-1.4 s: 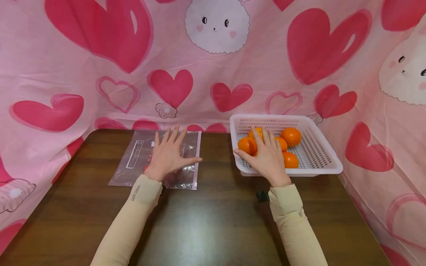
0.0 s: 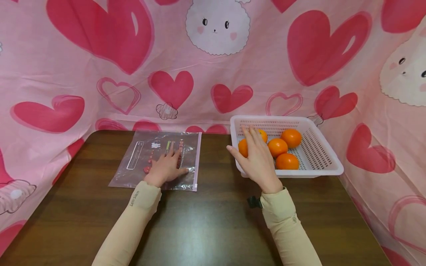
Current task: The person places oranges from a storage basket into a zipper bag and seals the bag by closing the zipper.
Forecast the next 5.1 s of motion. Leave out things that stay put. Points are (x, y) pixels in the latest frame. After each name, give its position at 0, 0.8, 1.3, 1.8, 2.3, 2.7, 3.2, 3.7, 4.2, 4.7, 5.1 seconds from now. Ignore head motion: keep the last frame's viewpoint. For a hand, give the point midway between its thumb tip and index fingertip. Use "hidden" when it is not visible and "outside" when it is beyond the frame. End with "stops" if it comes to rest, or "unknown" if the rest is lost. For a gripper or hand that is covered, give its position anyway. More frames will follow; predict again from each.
clear pink zipper bag: (158, 160) (159, 160) (160, 164) (161, 166) (161, 165) (161, 163) (160, 162) (165, 163) (168, 162) (168, 162) (172, 165)
left hand: (183, 161) (183, 165) (181, 167) (177, 167) (187, 166) (185, 165) (184, 158) (185, 156) (178, 147) (174, 145) (185, 157)
right hand: (236, 137) (220, 146) (209, 154) (204, 160) (203, 164) (204, 166) (202, 167) (202, 167) (199, 171) (198, 171) (198, 167)

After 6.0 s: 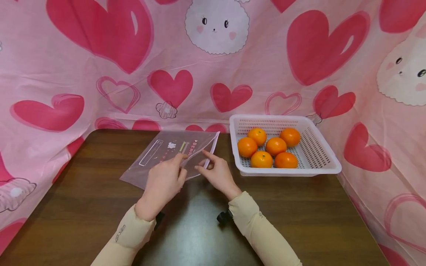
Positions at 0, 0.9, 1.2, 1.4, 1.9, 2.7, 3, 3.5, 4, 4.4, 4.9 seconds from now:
clear pink zipper bag: (172, 159) (169, 157) (169, 157) (168, 157) (165, 157) (152, 154) (152, 155) (154, 155) stops
left hand: (183, 164) (168, 144) (167, 140) (163, 139) (160, 141) (153, 143) (155, 144) (160, 146) (161, 146) stops
right hand: (197, 160) (194, 160) (199, 154) (201, 153) (206, 153) (234, 139) (244, 137) (252, 137) (258, 140) (259, 144) (257, 152)

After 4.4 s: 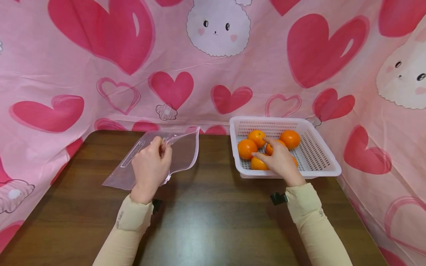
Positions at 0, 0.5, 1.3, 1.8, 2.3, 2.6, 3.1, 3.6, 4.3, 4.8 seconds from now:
yellowish orange: (260, 164) (260, 164) (259, 162) (258, 162) (259, 160) (261, 156) (262, 151) (263, 148) (260, 143) (254, 143)
right hand: (259, 146) (257, 154) (259, 158) (257, 160) (258, 158) (261, 153) (262, 146) (263, 143) (260, 139) (256, 137)

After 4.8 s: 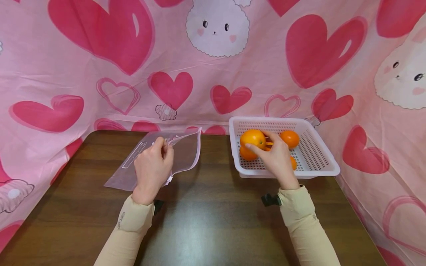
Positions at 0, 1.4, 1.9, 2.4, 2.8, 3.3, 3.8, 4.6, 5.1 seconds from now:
clear pink zipper bag: (157, 159) (161, 158) (162, 158) (163, 159) (165, 159) (168, 160) (164, 160) (169, 160) (169, 160)
yellowish orange: (253, 142) (229, 145) (217, 149) (204, 155) (197, 156) (192, 157) (188, 159) hidden hidden
left hand: (165, 149) (168, 150) (169, 151) (170, 151) (173, 151) stops
right hand: (255, 137) (235, 142) (223, 146) (209, 152) (201, 154) (196, 154) (191, 155) stops

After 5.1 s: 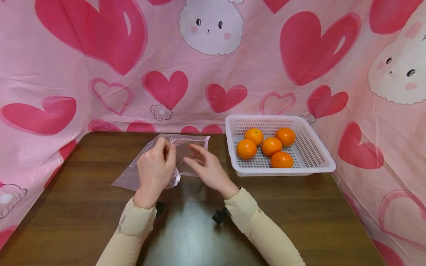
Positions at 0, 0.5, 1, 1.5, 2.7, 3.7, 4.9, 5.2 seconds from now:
right hand: (185, 153) (188, 153) (194, 150) (203, 146) (232, 133) (253, 134) (276, 134) (279, 137)

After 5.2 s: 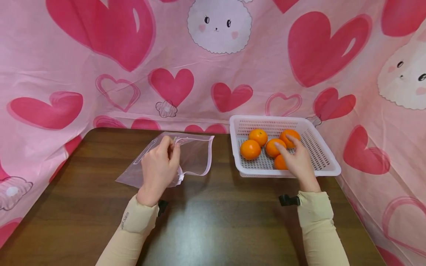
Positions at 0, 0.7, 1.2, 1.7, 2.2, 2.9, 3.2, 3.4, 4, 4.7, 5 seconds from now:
deep-colored orange: (282, 163) (282, 163) (283, 162) (283, 161) (283, 160) (283, 160) (282, 159) (282, 159) (283, 156) (285, 148) (283, 147)
right hand: (285, 139) (285, 149) (285, 155) (287, 156) (284, 158) (284, 161) (284, 160) (284, 159) (286, 156) (287, 148) (285, 146)

